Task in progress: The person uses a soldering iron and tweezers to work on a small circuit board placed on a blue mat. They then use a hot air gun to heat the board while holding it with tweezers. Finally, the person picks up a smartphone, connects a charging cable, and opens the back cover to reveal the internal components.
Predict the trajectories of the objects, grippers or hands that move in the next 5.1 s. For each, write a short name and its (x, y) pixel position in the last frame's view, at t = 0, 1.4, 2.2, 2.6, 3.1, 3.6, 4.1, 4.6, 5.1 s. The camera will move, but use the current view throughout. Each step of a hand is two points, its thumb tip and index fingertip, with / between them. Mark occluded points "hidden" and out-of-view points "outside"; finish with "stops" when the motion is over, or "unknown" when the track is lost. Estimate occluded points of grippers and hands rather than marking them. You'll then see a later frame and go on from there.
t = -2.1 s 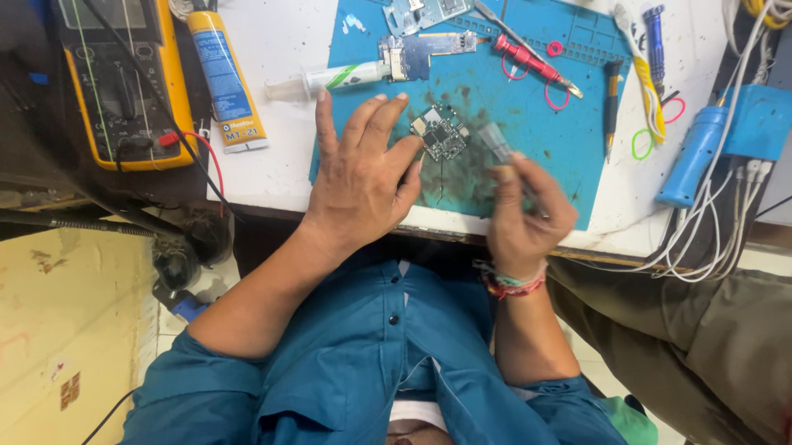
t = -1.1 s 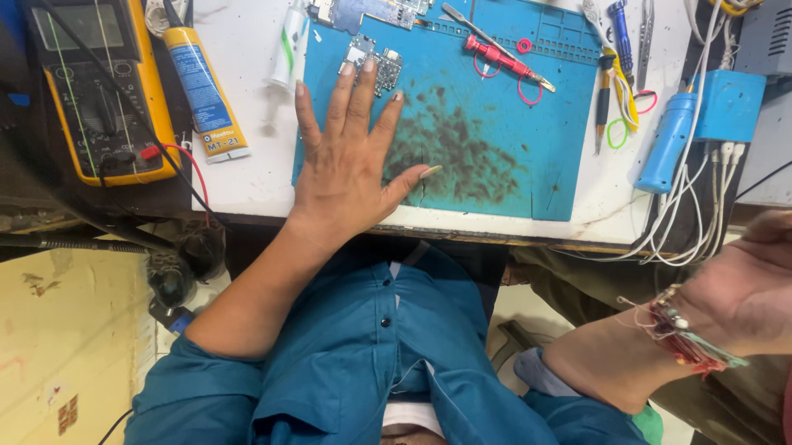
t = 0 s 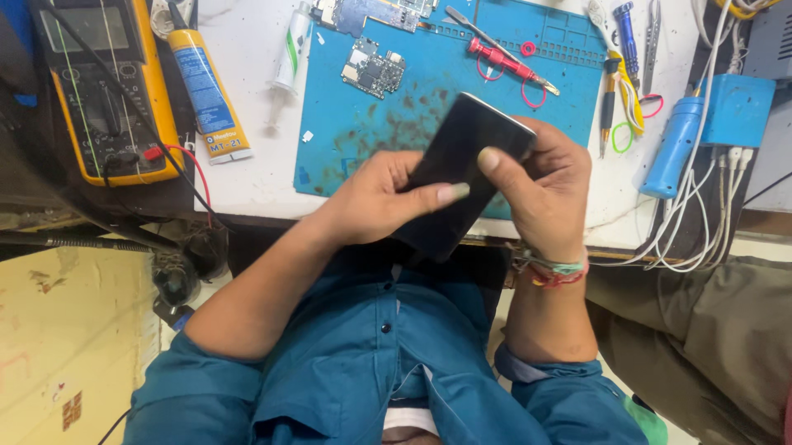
black smartphone with open back: (460, 173) (401, 141) (385, 153) stops
left hand: (446, 193)/(461, 187) (335, 99)/(411, 99) (312, 100)/(424, 144) (316, 100)/(421, 140) (321, 101)/(424, 134) (325, 99)/(423, 133) (325, 101)/(423, 123) (325, 98)/(421, 121) (316, 99)/(421, 125)
right hand: (499, 154)/(499, 126) (424, 217)/(424, 185) (404, 221)/(403, 195) (429, 206)/(426, 206) (427, 209)/(423, 187) (424, 207)/(425, 203) (424, 204)/(418, 204) (433, 194)/(422, 193) (468, 254)/(473, 245)

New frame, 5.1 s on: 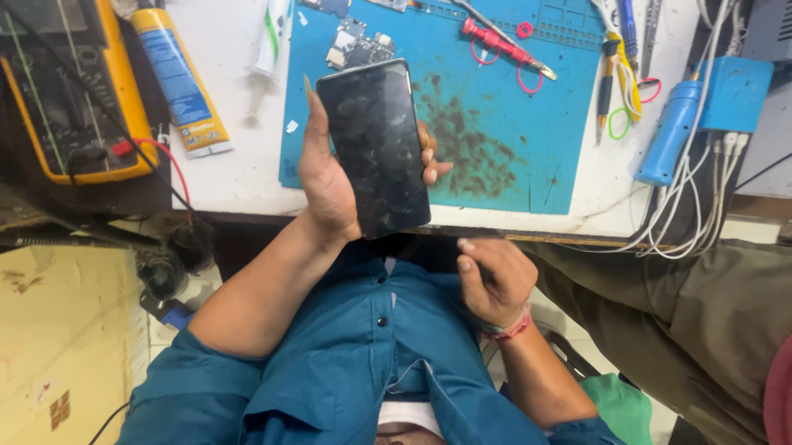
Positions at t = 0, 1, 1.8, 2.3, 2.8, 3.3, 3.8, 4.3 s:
black smartphone with open back: (375, 148) (396, 150) (525, 177) (443, 78) (398, 104) (371, 111) (360, 117) (356, 122)
white charging cable: (697, 117) (709, 95) (611, 62) (503, 242) (574, 144) (609, 277) (606, 273) (609, 269)
left hand: (300, 96)/(411, 122) (334, 100)/(429, 115) (505, 120)/(566, 170) outside/(469, 26) (312, 57)/(434, 48) (266, 82)/(389, 72) (258, 117)/(386, 93) (282, 150)/(388, 97)
right hand: (461, 251)/(467, 243) (698, 127)/(723, 116) (627, 82)/(594, 60) (509, 329)/(502, 325) (655, 315)/(615, 320) (485, 212)/(478, 189) (478, 193)/(458, 183) (464, 190)/(448, 189)

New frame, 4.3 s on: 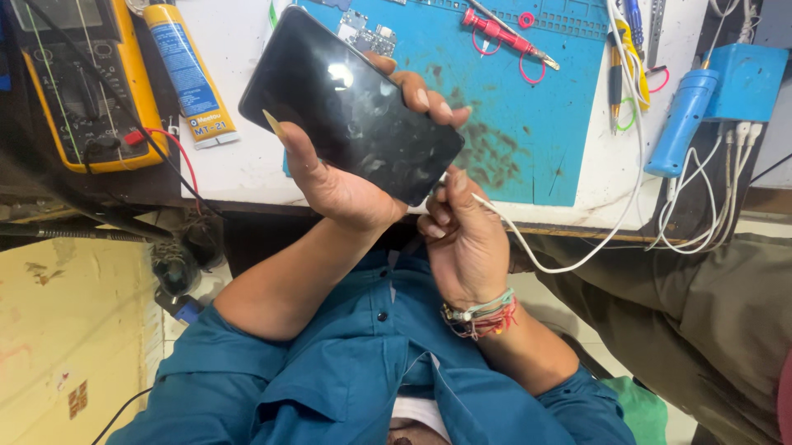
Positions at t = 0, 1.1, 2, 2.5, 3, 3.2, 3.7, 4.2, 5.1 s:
black smartphone with open back: (353, 108) (414, 113) (410, 113) (410, 113) (410, 113) (411, 114) (411, 112) (410, 112) (416, 142)
left hand: (279, 136)/(384, 82) (398, 89)/(414, 82) (395, 91)/(408, 87) (395, 92)/(407, 90) (396, 93)/(408, 91) (396, 92)/(408, 91) (393, 96)/(407, 84) (390, 97)/(405, 77) (332, 138)/(338, 114)
right hand: (463, 177)/(448, 177) (456, 159)/(450, 139) (451, 158)/(445, 136) (450, 159)/(445, 137) (450, 159)/(447, 137) (451, 160)/(445, 138) (450, 164)/(447, 133) (447, 166)/(447, 134) (450, 190)/(450, 164)

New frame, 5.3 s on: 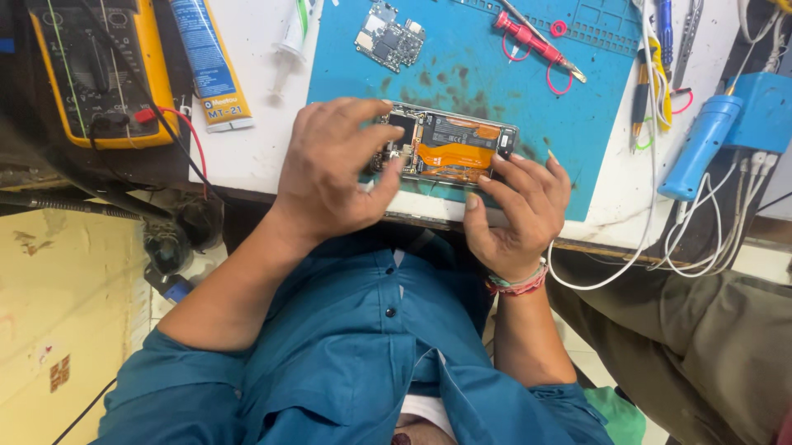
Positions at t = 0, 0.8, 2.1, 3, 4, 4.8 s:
left hand: (394, 162)/(393, 132) (422, 191)/(403, 146) (420, 194)/(411, 147) (421, 195)/(410, 146) (422, 195)/(403, 127) (419, 200)/(405, 114)
right hand: (473, 193)/(482, 180) (487, 198)/(493, 193) (482, 172)/(501, 159) (481, 166)/(505, 148) (479, 168)/(503, 151) (471, 173)/(503, 150)

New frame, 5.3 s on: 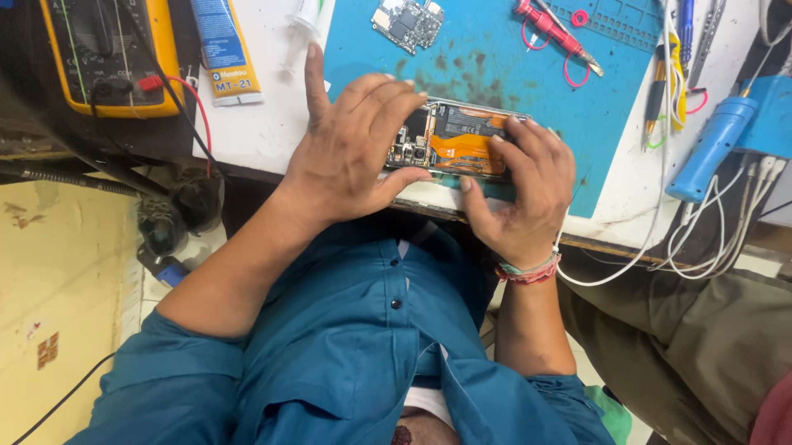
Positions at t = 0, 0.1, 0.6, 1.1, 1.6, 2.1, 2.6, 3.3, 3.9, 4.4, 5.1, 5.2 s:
black smartphone with open back: (459, 137) (459, 139) (481, 169) (496, 184) (516, 208) (449, 181) (367, 144) (432, 223) (431, 229) (442, 216) (450, 230) (450, 230)
white charging cable: (635, 260) (635, 260) (635, 254) (637, 253) (636, 251) (638, 259) (591, 256) (630, 207) stops
left hand: (430, 181)/(418, 91) (437, 186)/(416, 97) (499, 245)/(434, 108) (506, 273)/(454, 115) (520, 298)/(481, 156) (502, 247)/(468, 121) (294, 118)/(375, 62) (370, 188)/(465, 204) (384, 205)/(463, 216) (435, 249)/(477, 209) (436, 261)/(472, 238) (437, 261)/(473, 238)
right hand: (469, 176)/(497, 140) (469, 179)/(493, 142) (493, 177)/(515, 155) (496, 186)/(532, 167) (484, 194)/(545, 184) (473, 204)/(493, 174) (427, 241)/(429, 244) (462, 214)/(472, 207) (461, 225)/(471, 218) (443, 235)/(455, 223) (449, 245)/(463, 247) (449, 246)/(465, 248)

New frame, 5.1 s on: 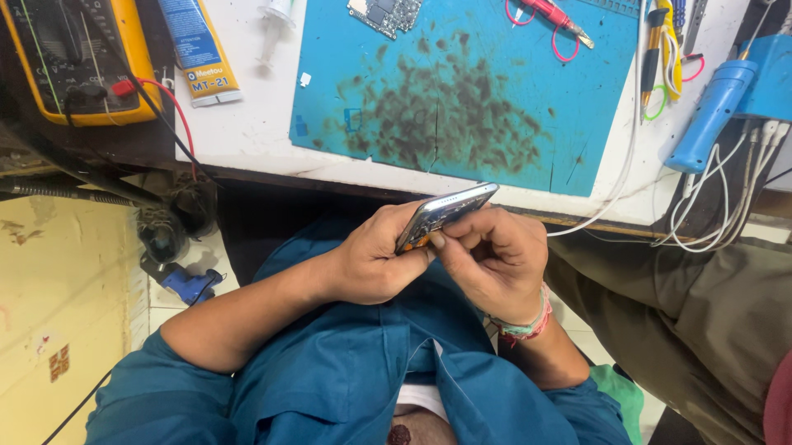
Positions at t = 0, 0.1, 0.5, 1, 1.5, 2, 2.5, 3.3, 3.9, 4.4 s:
left hand: (428, 252)/(463, 226) (429, 251)/(464, 226) (432, 251)/(479, 210) (428, 256)/(481, 212) (426, 254)/(480, 209) (435, 248)/(476, 209) (437, 247)/(476, 200) (439, 243)/(470, 189) (438, 242)/(459, 217) (432, 242)/(471, 193)
right hand: (439, 234)/(454, 235) (439, 235)/(456, 237) (436, 240)/(455, 244) (433, 250)/(447, 256) (433, 243)/(447, 250) (436, 241)/(440, 239) (443, 236)/(490, 219) (446, 219)/(494, 180) (442, 208)/(482, 149) (448, 215)/(460, 211)

